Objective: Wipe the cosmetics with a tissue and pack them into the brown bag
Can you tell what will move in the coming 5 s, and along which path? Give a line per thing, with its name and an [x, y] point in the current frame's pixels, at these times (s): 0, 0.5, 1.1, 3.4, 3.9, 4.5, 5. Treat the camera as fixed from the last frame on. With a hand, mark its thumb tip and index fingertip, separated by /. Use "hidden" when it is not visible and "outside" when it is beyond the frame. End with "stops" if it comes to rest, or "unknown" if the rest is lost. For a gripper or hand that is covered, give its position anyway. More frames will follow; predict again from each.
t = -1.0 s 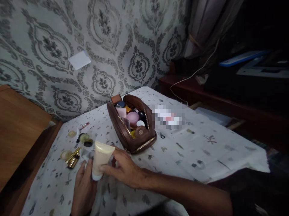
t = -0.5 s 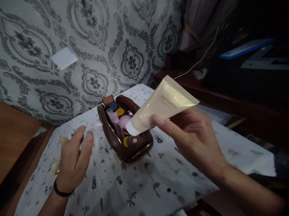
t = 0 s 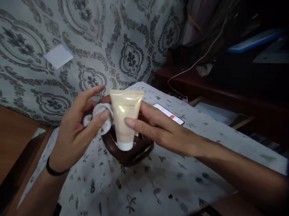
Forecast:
cream tube with white cap: [126, 118] [113, 109] [114, 121] [112, 128] [109, 124] [110, 126] hidden
white tissue: [100, 118] [91, 124] [93, 141] [107, 157] stops
left hand: [107, 110]/[106, 92] [99, 105]/[92, 112] [92, 133]/[92, 132] [106, 146]/[103, 140] unknown
right hand: [124, 120]/[113, 109] [126, 130]/[126, 107] [117, 121]/[115, 115] [127, 139]/[126, 146] [121, 136]/[120, 143] [119, 133]/[121, 139] [113, 127]/[108, 126]

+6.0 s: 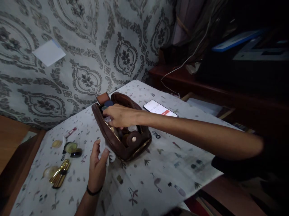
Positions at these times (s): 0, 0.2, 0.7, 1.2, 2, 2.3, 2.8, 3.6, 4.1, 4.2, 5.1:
white tissue: [108, 152] [111, 157] [110, 155] [93, 156] [41, 187] [38, 190] [39, 186] [64, 186] [79, 186] [81, 185] [68, 198]
gold lipstick with black band: [60, 179] [60, 179] [60, 179] [60, 179] [60, 179] [60, 179] [60, 179] [67, 173] [85, 175] [84, 175] [78, 189]
left hand: [107, 145]/[105, 141] [108, 148]/[106, 144] [109, 150]/[110, 146] [91, 154]/[91, 150] [36, 186]/[42, 179] [32, 183]/[38, 181] [44, 177]/[49, 179] [64, 179]/[64, 173] [87, 177]/[85, 161] [86, 175]/[86, 167] [62, 175]/[77, 168]
right hand: [112, 122]/[107, 123] [114, 124]/[112, 125] [127, 136]/[123, 140] [104, 176]/[93, 180] [94, 194]/[88, 199] [95, 192]/[89, 196] [90, 194]/[88, 198] [90, 193]/[87, 197] [85, 195]/[90, 188] [87, 195]/[93, 189] [76, 197]/[87, 186]

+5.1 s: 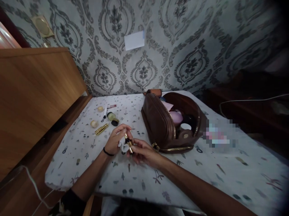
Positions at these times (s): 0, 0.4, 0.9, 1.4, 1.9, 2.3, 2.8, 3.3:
white tissue: [123, 144] [124, 145] [130, 147] [131, 149] [116, 130] [130, 142] [128, 140] [129, 139]
gold lipstick with black band: [129, 143] [128, 141] [128, 136] [135, 138] [135, 140] [139, 138] [134, 142] [139, 140]
left hand: [127, 128]/[131, 130] [123, 124]/[131, 129] [129, 130]/[132, 134] [136, 143]/[133, 135] [121, 128]/[120, 131] [137, 141]/[135, 138] [130, 139]/[129, 134] [133, 143]/[129, 138]
right hand: [130, 147]/[129, 147] [128, 150]/[127, 150] [130, 144]/[129, 144] [133, 139]/[134, 138] [137, 135]/[139, 137] [136, 137]/[137, 139] [137, 139]/[137, 139] [140, 139]/[141, 139]

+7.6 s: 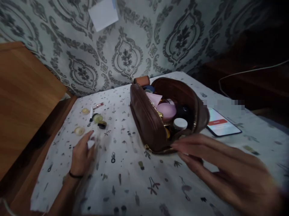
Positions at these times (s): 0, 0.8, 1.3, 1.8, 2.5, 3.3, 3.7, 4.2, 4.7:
white tissue: [91, 143] [108, 162] [110, 162] [114, 163] [118, 163] [115, 163] [100, 167] [117, 167] [118, 155]
shiny gold lipstick: hidden [117, 156] [121, 158] [121, 153] [128, 167] [123, 156] [116, 170] [130, 160] [127, 156]
left hand: [92, 141]/[93, 131] [107, 166]/[111, 150] [111, 155]/[113, 147] [119, 165]/[115, 151] [122, 162]/[122, 160] [119, 165]/[119, 152] [108, 160]/[108, 174] [121, 177]/[121, 155] [120, 162]/[122, 155]
right hand: [181, 153]/[168, 152] [117, 156]/[117, 151] [125, 161]/[125, 156] [118, 169]/[117, 154] [120, 167]/[122, 168] [120, 161]/[122, 161] [119, 180]/[119, 165] [122, 168]/[129, 160] [122, 163]/[126, 157]

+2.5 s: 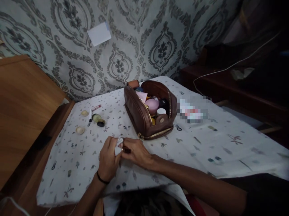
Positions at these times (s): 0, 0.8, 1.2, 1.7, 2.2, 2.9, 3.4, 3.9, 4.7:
white tissue: [118, 146] [116, 147] [105, 150] [117, 150] [117, 142] [115, 143] [108, 138] [111, 135] [107, 136]
shiny gold lipstick: [126, 149] [122, 141] [117, 149] [127, 140] [124, 139] [119, 141] [113, 139] [116, 136] [112, 136]
left hand: [121, 145]/[121, 144] [119, 147]/[118, 140] [110, 143]/[110, 155] [121, 156]/[120, 141] [120, 146]/[121, 142] [118, 140]/[117, 135] [109, 132]/[115, 131] [113, 140]/[117, 134] [106, 129]/[109, 135]
right hand: [120, 152]/[121, 152] [120, 141]/[121, 144] [120, 149]/[119, 145] [121, 143]/[126, 143] [121, 142]/[124, 141] [121, 138]/[122, 137] [114, 133]/[117, 134] [118, 130]/[122, 133] [114, 136]/[120, 137]

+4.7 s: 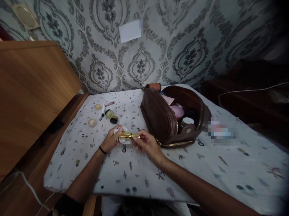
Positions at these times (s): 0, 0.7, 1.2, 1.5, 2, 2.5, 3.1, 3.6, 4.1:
white tissue: [122, 134] [125, 132] [130, 134] [133, 136] [131, 136] [124, 137] [121, 129] [126, 127] [123, 130]
shiny gold lipstick: [128, 136] [131, 137] [137, 132] [141, 127] [135, 133] [129, 141] [127, 137] [129, 137] [129, 135]
right hand: [132, 136]/[136, 139] [136, 133]/[137, 140] [136, 133]/[134, 132] [140, 130]/[138, 132] [135, 134]/[130, 135] [129, 143]/[125, 141] [134, 141]/[129, 141] [133, 143]/[129, 137] [131, 141]/[128, 132]

